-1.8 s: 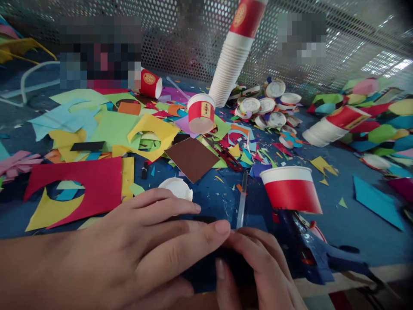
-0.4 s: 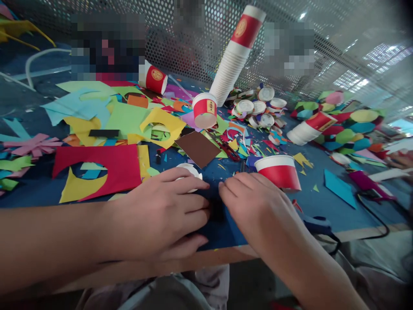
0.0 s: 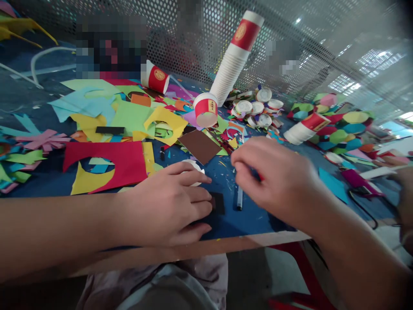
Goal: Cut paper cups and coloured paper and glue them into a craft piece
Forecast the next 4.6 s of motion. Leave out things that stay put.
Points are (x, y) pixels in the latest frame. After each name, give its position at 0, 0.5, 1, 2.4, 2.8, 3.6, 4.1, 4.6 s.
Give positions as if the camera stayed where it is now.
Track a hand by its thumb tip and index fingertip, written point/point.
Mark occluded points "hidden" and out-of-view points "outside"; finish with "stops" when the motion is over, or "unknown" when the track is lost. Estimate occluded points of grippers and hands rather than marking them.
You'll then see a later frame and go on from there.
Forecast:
black paper square with brown tab: (217, 203) (217, 204) (217, 204) (216, 205) (217, 205) (217, 205) (210, 213) (229, 217)
left hand: (211, 223)/(211, 211) (210, 224)/(209, 212) (211, 221)/(212, 212) (208, 220)/(210, 214) (207, 218)/(209, 213) (207, 219)/(212, 211) (208, 222)/(215, 199) (202, 202)/(214, 200)

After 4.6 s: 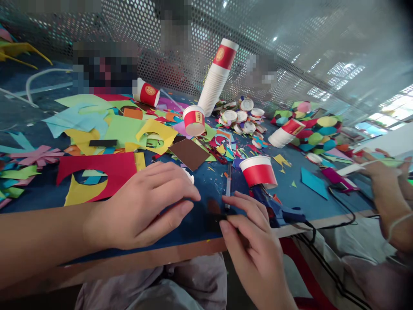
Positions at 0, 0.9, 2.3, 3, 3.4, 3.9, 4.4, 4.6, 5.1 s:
black paper square with brown tab: (216, 218) (208, 209) (203, 192) (204, 192) (206, 194) (207, 194) (207, 194) (207, 194) hidden
left hand: (188, 204)/(199, 202) (202, 242)/(212, 221) (101, 184)/(122, 150) (145, 206)/(157, 208) (178, 198)/(184, 190) (185, 203)/(178, 196) (180, 260)/(192, 252) unknown
right hand: (227, 222)/(220, 229) (214, 237)/(206, 220) (196, 233)/(201, 200) (197, 231)/(195, 205) (196, 229)/(196, 202) (219, 231)/(218, 214) (230, 231)/(226, 219) (241, 233)/(232, 224) (218, 248)/(204, 225)

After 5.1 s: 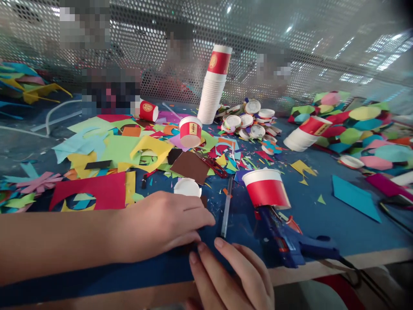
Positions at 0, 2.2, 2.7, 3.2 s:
blue hot glue gun: (285, 239) hidden hidden (291, 232)

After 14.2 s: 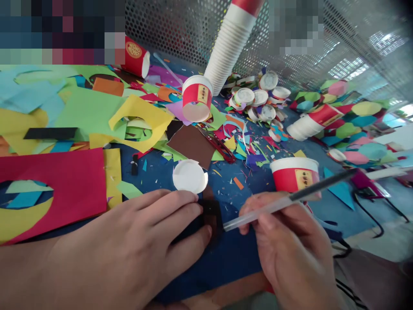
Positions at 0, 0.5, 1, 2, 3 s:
clear pen with black cap: (290, 200) (284, 221) (275, 222) (270, 217) (265, 222)
left hand: (195, 286)/(210, 232) (191, 257)/(210, 233) (190, 254)/(209, 229) (191, 250)/(209, 227) (192, 246)/(207, 228)
right hand: (254, 207)/(251, 212) (245, 226)/(241, 220) (238, 225)/(231, 217) (239, 223)/(231, 216) (234, 220)/(225, 213)

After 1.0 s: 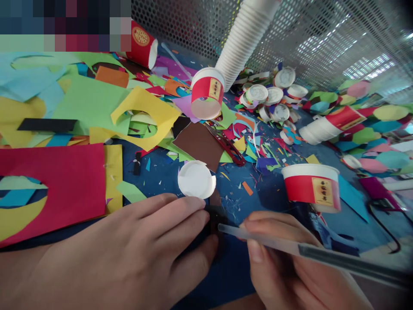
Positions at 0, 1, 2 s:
clear pen with black cap: (310, 252) (305, 246) (297, 251)
left hand: (195, 268)/(216, 240) (197, 264)/(217, 237) (198, 259)/(214, 238)
right hand: (251, 239)/(244, 232) (252, 237)/(245, 231) (246, 233)/(238, 227)

